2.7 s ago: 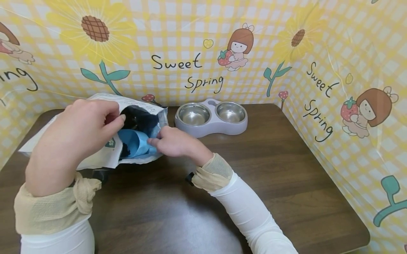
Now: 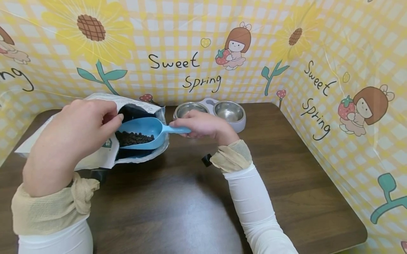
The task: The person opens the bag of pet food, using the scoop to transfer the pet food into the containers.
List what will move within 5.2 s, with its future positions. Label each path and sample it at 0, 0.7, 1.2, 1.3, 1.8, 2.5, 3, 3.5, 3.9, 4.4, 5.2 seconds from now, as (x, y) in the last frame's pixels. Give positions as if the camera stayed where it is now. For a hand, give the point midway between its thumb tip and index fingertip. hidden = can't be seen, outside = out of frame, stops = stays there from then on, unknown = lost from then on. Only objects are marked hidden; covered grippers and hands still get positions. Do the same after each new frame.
blue plastic scoop: (148, 133) (155, 132) (161, 131) (162, 131) (172, 127) (193, 120) (201, 116) (206, 110) stops
left hand: (111, 122) (111, 122) (110, 122) (110, 122) (109, 121) (93, 120) (90, 119) (97, 122) (99, 122) stops
right hand: (173, 131) (182, 128) (190, 127) (191, 126) (201, 124) (220, 121) (226, 118) (224, 115) (221, 115) (219, 115) (218, 116)

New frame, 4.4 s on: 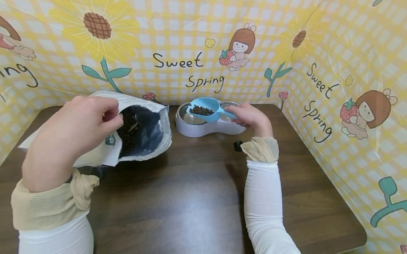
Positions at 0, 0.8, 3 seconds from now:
right hand: (222, 115) (221, 116) (211, 116)

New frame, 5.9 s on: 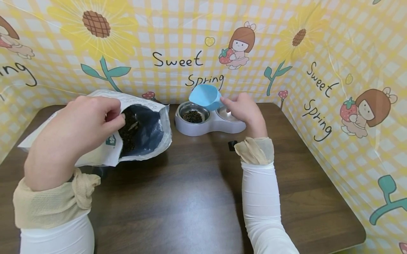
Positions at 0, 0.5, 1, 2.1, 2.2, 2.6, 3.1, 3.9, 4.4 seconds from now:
blue plastic scoop: (207, 97) (197, 100) (200, 117) (150, 131) (150, 130) (149, 130) (148, 131) (149, 127) (144, 126)
right hand: (219, 107) (220, 110) (230, 120) (175, 132) (175, 132) (168, 135) (164, 137) (160, 136) (153, 139)

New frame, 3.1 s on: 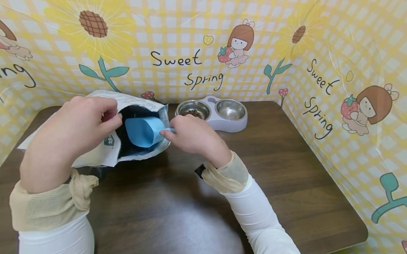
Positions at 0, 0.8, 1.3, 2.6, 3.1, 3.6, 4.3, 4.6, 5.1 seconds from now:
blue plastic scoop: (146, 131) (147, 128) (143, 126) (138, 140) stops
right hand: (163, 137) (159, 136) (152, 140) (149, 146) (150, 145) (150, 145) (151, 144) stops

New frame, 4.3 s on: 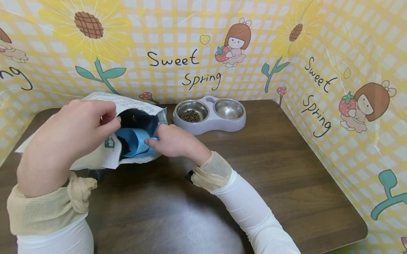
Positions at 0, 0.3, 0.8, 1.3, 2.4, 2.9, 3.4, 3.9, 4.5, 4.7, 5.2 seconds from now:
blue plastic scoop: (137, 141) (136, 141) (135, 141) (135, 140) (137, 138) (139, 136) (142, 135) (147, 135) (153, 133) (157, 131) (173, 130)
right hand: (149, 145) (149, 144) (151, 142) (152, 141) (155, 138) (159, 135) (166, 133) (173, 131) (179, 129) (184, 128) (204, 123)

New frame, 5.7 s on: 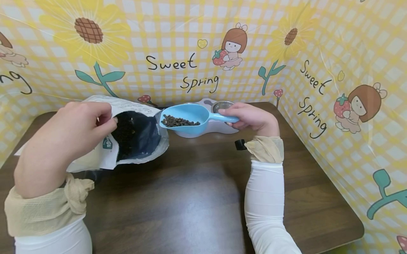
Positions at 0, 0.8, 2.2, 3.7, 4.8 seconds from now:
blue plastic scoop: (192, 120) (207, 104) (207, 107) (202, 107) (201, 108)
right hand: (220, 120) (225, 111) (218, 113) (215, 114) (214, 114)

